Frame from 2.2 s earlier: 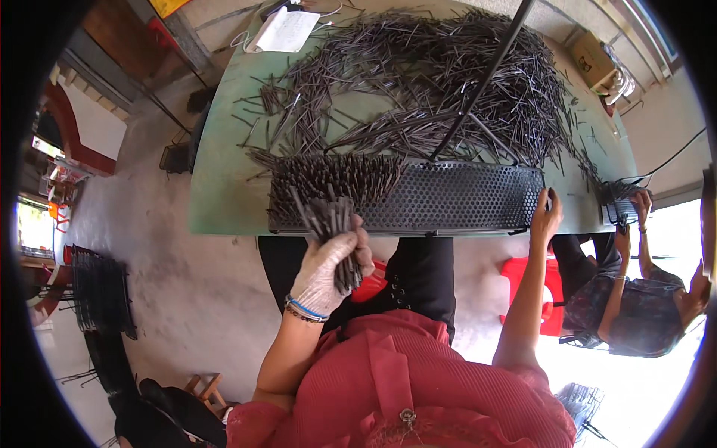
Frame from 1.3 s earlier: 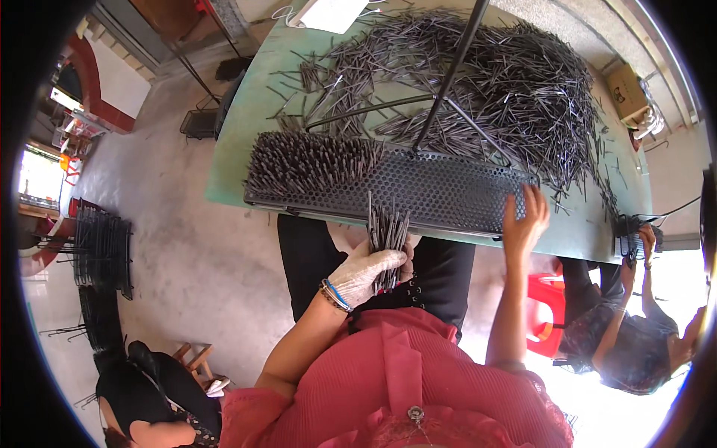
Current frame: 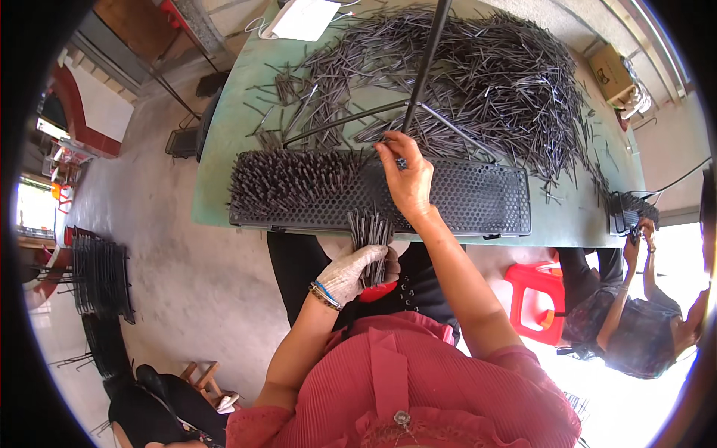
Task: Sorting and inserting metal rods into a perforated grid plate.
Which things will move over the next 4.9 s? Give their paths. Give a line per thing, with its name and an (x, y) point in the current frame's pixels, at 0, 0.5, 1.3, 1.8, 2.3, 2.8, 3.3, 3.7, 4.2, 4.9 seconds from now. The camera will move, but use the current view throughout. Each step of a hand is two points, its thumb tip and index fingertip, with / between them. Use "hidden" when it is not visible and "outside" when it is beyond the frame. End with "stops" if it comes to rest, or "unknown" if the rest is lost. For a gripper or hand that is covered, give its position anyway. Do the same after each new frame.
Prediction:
thin dark metal rod: hidden hidden (386, 209) (373, 155) (374, 153) (373, 154) (374, 153) (374, 154) (369, 155) (365, 158)
right hand: (379, 149)/(389, 135) (368, 158)/(369, 147) (391, 187)/(385, 190) (386, 147)/(387, 138) (391, 146)/(390, 140) (390, 148)/(389, 142) (392, 147)/(392, 141) (389, 149)/(390, 143) (377, 158)/(377, 144) (375, 162)/(371, 147)

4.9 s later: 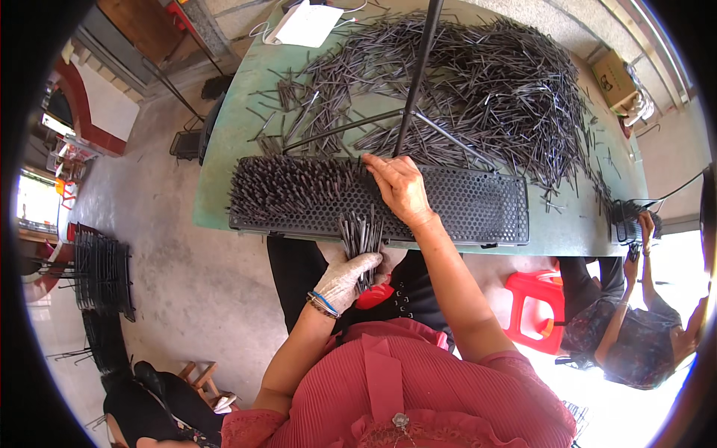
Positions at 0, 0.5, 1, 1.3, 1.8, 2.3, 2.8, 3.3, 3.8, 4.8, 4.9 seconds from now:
thin dark metal rod: hidden hidden (386, 221) (392, 164) (391, 163) (388, 164) hidden hidden hidden hidden hidden
right hand: (373, 170)/(369, 155) (382, 192)/(385, 182) (393, 205)/(393, 195) (402, 158)/(410, 150) (397, 162)/(405, 154) (392, 165)/(397, 155) (387, 169)/(386, 155) (385, 165)/(381, 148) (388, 193)/(391, 185) (377, 162)/(381, 153) (373, 163)/(378, 155)

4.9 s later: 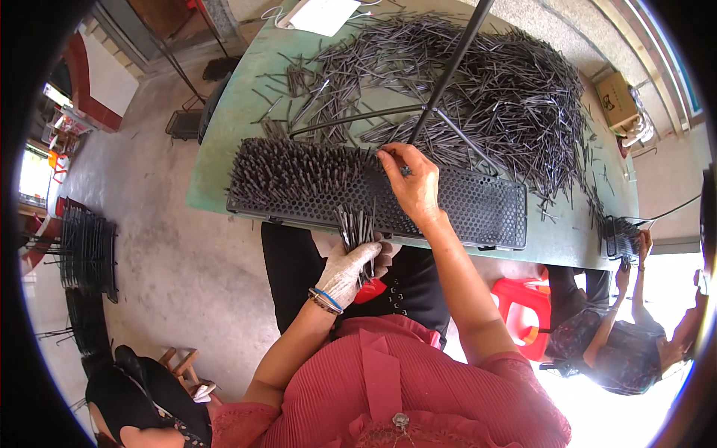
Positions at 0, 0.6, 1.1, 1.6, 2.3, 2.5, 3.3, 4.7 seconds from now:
right hand: (382, 156)/(388, 148) (381, 158)/(384, 141) (386, 152)/(390, 138) (387, 152)/(388, 134) (384, 159)/(384, 143) (385, 191)/(388, 180) (396, 152)/(400, 138) (427, 158)/(427, 150)

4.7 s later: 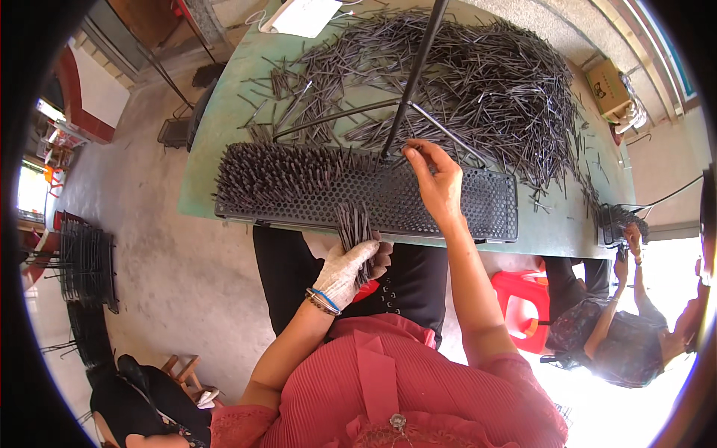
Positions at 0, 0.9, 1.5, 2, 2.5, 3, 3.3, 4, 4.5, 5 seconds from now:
thin dark metal rod: hidden hidden hidden hidden hidden hidden hidden (381, 220) (385, 157) (380, 158)
right hand: (410, 153)/(410, 145) (404, 149)/(404, 139) (404, 151)/(401, 141) (399, 158)/(399, 141) (390, 159)/(386, 146) (389, 159)/(386, 144) (386, 160)/(380, 145) (384, 204)/(382, 203) (392, 150)/(393, 144) (387, 159)/(389, 149)

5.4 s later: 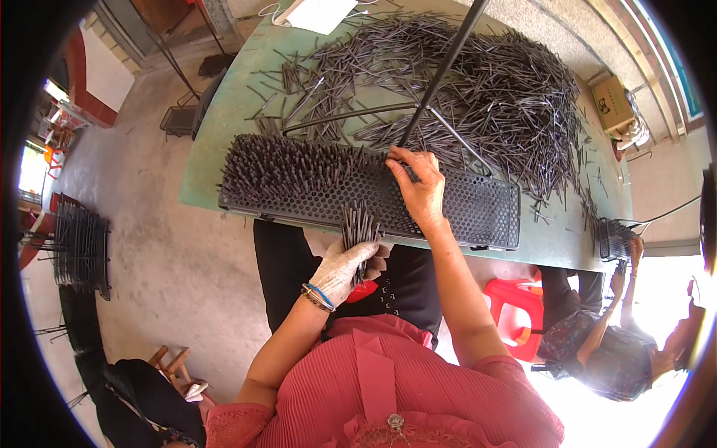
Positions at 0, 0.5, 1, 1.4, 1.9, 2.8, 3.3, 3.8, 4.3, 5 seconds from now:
bundle of dark metal rods: (360, 235) (360, 235) (361, 236) (359, 234) (360, 233) (379, 235) (382, 240) (381, 241) (380, 242) (382, 236)
thin dark metal rod: hidden hidden hidden hidden hidden (394, 229) (420, 156) (412, 158) (413, 155) hidden
left hand: (372, 244)/(377, 243) (372, 244)/(376, 242) (373, 245)/(378, 246) (371, 241)/(378, 242) (372, 242)/(379, 243) (394, 249)/(396, 241) (396, 241)/(400, 243) (390, 246)/(397, 250) (391, 248)/(397, 251) (396, 249)/(400, 251)
right hand: (389, 164)/(394, 151) (385, 166)/(385, 151) (388, 161)/(388, 153) (392, 166)/(394, 158) (396, 182)/(400, 172) (399, 213)/(395, 216) (432, 152)/(435, 144) (418, 159)/(421, 149) (421, 153)/(424, 145) (422, 166)/(425, 157)

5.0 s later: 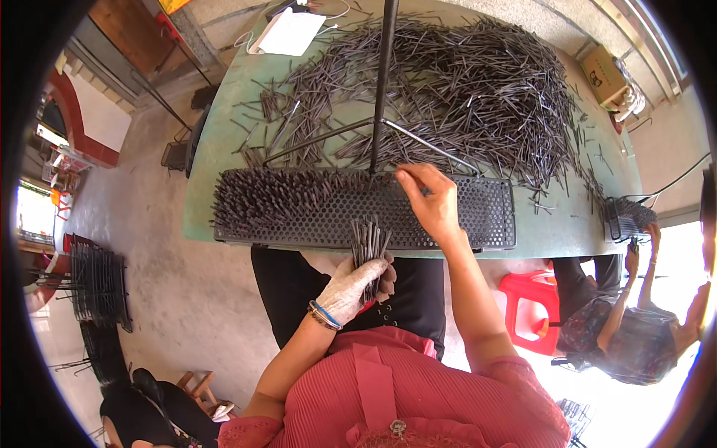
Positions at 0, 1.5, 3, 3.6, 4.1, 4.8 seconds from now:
bundle of dark metal rods: (369, 252) (374, 257) (364, 250) (386, 259) (384, 258) (383, 250)
thin dark metal rod: hidden hidden (403, 231) (404, 170) (395, 174) hidden
left hand: (383, 264)/(389, 264) (387, 262)/(390, 261) (381, 256)/(388, 253) (397, 266)/(398, 267) (396, 265)/(401, 262) (396, 261)/(402, 255)
right hand: (399, 177)/(402, 168) (399, 169)/(398, 157) (416, 206)/(412, 196) (413, 164)/(414, 154) (401, 174)/(400, 164) (396, 236)/(397, 235)

